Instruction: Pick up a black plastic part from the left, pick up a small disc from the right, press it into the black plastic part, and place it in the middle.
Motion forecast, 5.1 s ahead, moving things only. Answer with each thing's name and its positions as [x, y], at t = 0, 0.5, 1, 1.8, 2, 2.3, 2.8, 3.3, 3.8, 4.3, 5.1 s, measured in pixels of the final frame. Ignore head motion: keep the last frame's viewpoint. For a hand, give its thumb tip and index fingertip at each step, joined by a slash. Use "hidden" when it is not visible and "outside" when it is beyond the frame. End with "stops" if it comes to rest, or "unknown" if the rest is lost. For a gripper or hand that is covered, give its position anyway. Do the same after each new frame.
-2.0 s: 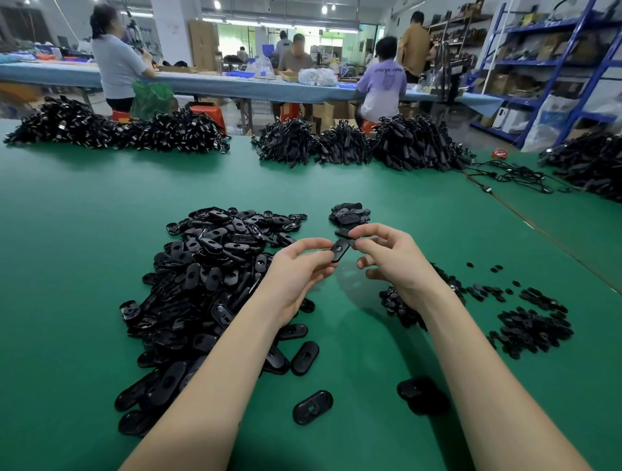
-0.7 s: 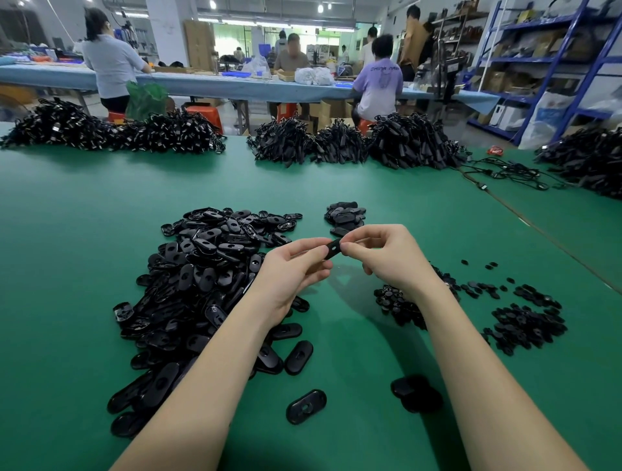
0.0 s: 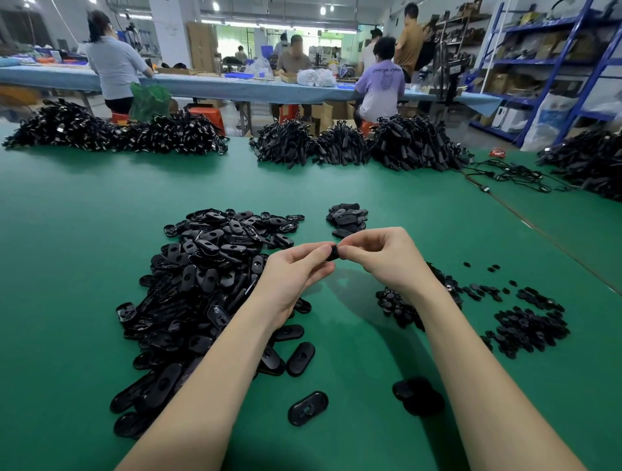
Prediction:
black oval plastic part: [331, 253] [333, 256] [330, 254] [328, 262] [329, 264] [330, 263] [337, 258] [341, 235] stops
left hand: [329, 249]/[337, 247] [328, 251]/[335, 249] [332, 267]/[334, 255] [329, 272]/[331, 263] [330, 272]/[333, 263] [332, 271]/[335, 264] [336, 266]/[335, 255] [345, 236]/[340, 230] [341, 220]/[331, 210] [327, 271]/[330, 266] [291, 275]/[303, 263]
right hand: [338, 247]/[338, 249] [334, 249]/[343, 246] [332, 257]/[339, 258] [336, 264]/[340, 263] [335, 266]/[341, 267] [337, 269]/[346, 268] [344, 255]/[346, 250] [372, 246]/[373, 246] [374, 244]/[376, 242] [348, 267]/[349, 268] [340, 271]/[340, 275]

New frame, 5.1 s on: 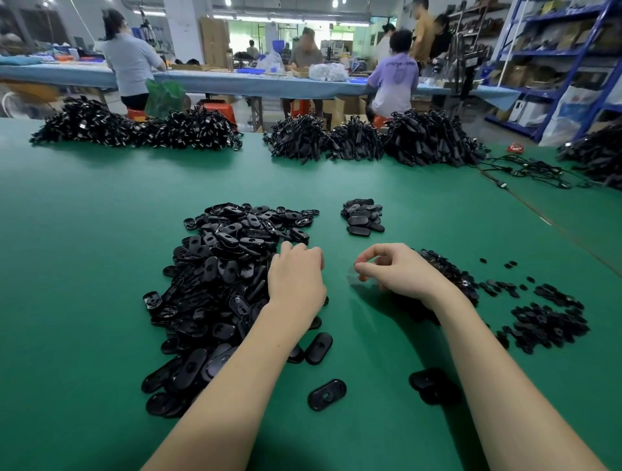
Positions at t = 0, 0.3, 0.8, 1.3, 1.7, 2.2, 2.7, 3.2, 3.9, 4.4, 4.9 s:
black oval plastic part: hidden hidden [352, 264] [357, 252] [355, 253] [353, 254] [352, 252] [351, 250] stops
left hand: [308, 268]/[320, 257] [306, 270]/[320, 256] [352, 250]/[350, 243] [350, 254]/[353, 242] [350, 257]/[351, 244] [349, 260]/[349, 246] [348, 258]/[348, 244] [350, 260]/[347, 243] [355, 259]/[350, 242] [351, 258]/[346, 242] [352, 260]/[346, 244]
right hand: [356, 264]/[356, 269] [354, 265]/[355, 270] [354, 251]/[352, 255] [363, 245]/[363, 243] [388, 259]/[387, 265] [394, 288]/[393, 283] [365, 251]/[366, 247] [358, 250]/[360, 247] [356, 246]/[360, 247] [353, 244]/[357, 243] [351, 246]/[358, 240]

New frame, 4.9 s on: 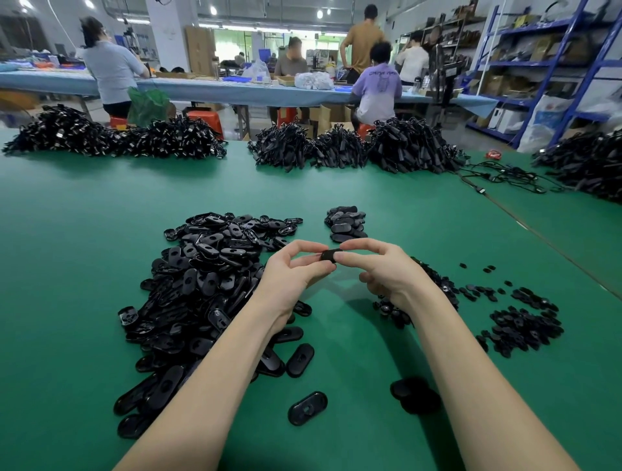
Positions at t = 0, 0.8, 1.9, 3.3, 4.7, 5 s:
black oval plastic part: [330, 255] [325, 261] [328, 258] [341, 228] stops
left hand: [333, 269]/[327, 253] [327, 271]/[320, 259] [329, 267]/[326, 259] [340, 230]/[329, 231] [314, 277]/[306, 261] [298, 280]/[304, 267]
right hand: [332, 255]/[339, 249] [330, 264]/[336, 264] [334, 264]/[341, 262] [355, 250]/[357, 252] [347, 265]/[347, 268] [340, 271]/[340, 275]

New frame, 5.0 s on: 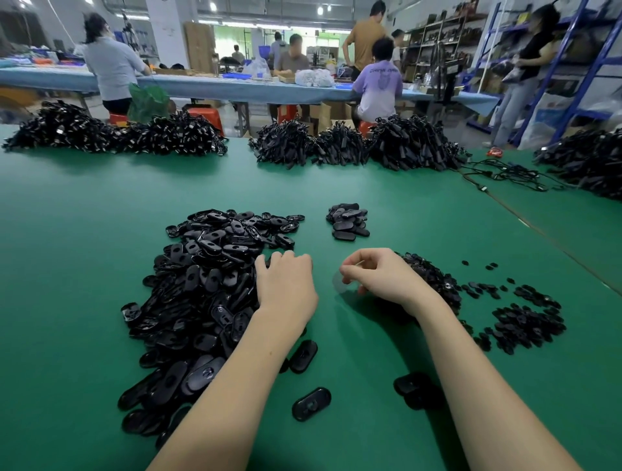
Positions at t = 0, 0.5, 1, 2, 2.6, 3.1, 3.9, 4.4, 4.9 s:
black oval plastic part: hidden [318, 262] [341, 270] [336, 265] [337, 262] [331, 257] [338, 251] stops
left hand: [301, 277]/[306, 263] [315, 261]/[321, 256] [341, 267]/[341, 259] [334, 280]/[334, 256] [336, 276]/[335, 252] [333, 272]/[329, 242] [329, 257]/[324, 248] stops
right hand: [343, 268]/[342, 271] [345, 266]/[344, 269] [381, 277]/[374, 266] [352, 254]/[353, 255] [347, 249]/[351, 246] [350, 254]/[350, 250] [348, 255]/[351, 253] [343, 250]/[345, 248] [341, 250]/[344, 247]

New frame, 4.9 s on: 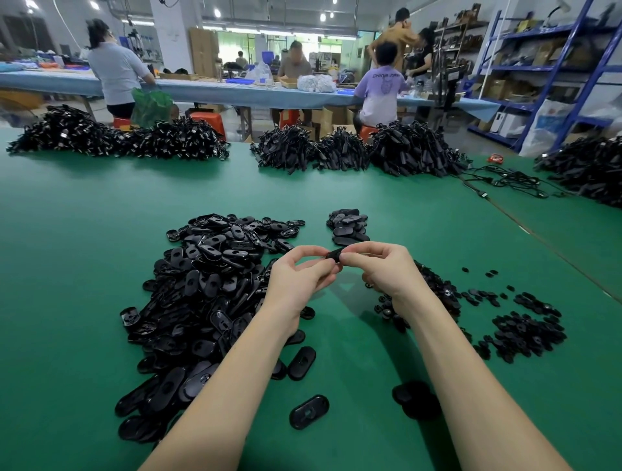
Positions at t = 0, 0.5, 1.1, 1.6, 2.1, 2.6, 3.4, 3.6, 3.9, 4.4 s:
black oval plastic part: [334, 255] [333, 256] [336, 258] [336, 261] [333, 265] [333, 269] [351, 223] [348, 220] [346, 222] [344, 224]
left hand: [334, 263]/[328, 254] [333, 265]/[327, 255] [332, 266]/[328, 257] [334, 270]/[334, 261] [335, 274]/[335, 265] [335, 276]/[335, 268] [354, 231]/[354, 221] [347, 224]/[349, 215] [348, 225]/[342, 215] [352, 267]/[346, 269]
right hand: [341, 256]/[343, 254] [339, 257]/[341, 256] [337, 259]/[344, 254] [339, 266]/[344, 262] [339, 271]/[347, 271] [339, 276]/[348, 275] [364, 263]/[364, 260] [363, 265]/[363, 265] [363, 269]/[361, 269] [353, 271]/[353, 272]

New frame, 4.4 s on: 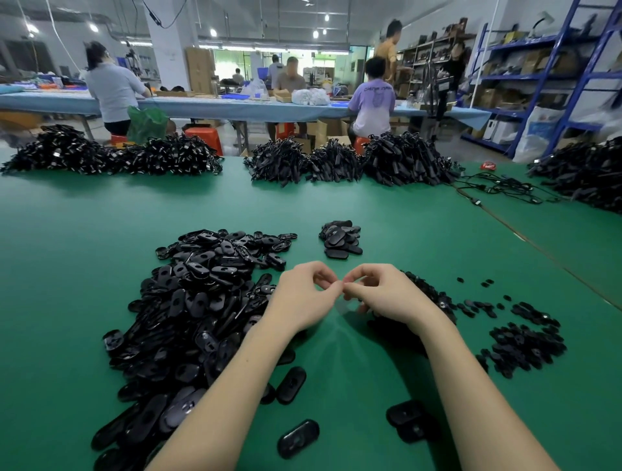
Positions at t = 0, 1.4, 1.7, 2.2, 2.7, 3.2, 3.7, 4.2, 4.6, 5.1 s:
black oval plastic part: hidden hidden [320, 291] [321, 294] [324, 284] [324, 273] [327, 278] [326, 270] stops
left hand: [343, 282]/[336, 284] [296, 283]/[309, 281] [310, 283]/[335, 288] [312, 292]/[327, 274] [316, 279]/[320, 275] [315, 269]/[319, 267] [322, 283]/[323, 267] [318, 275]/[319, 268] [318, 273]/[327, 265] [320, 268]/[329, 262]
right hand: [344, 286]/[344, 287] [337, 297]/[335, 298] [344, 291]/[344, 293] [380, 303]/[365, 301] [372, 288]/[364, 289] [343, 271]/[341, 268] [336, 270]/[342, 267] [337, 271]/[334, 268] stops

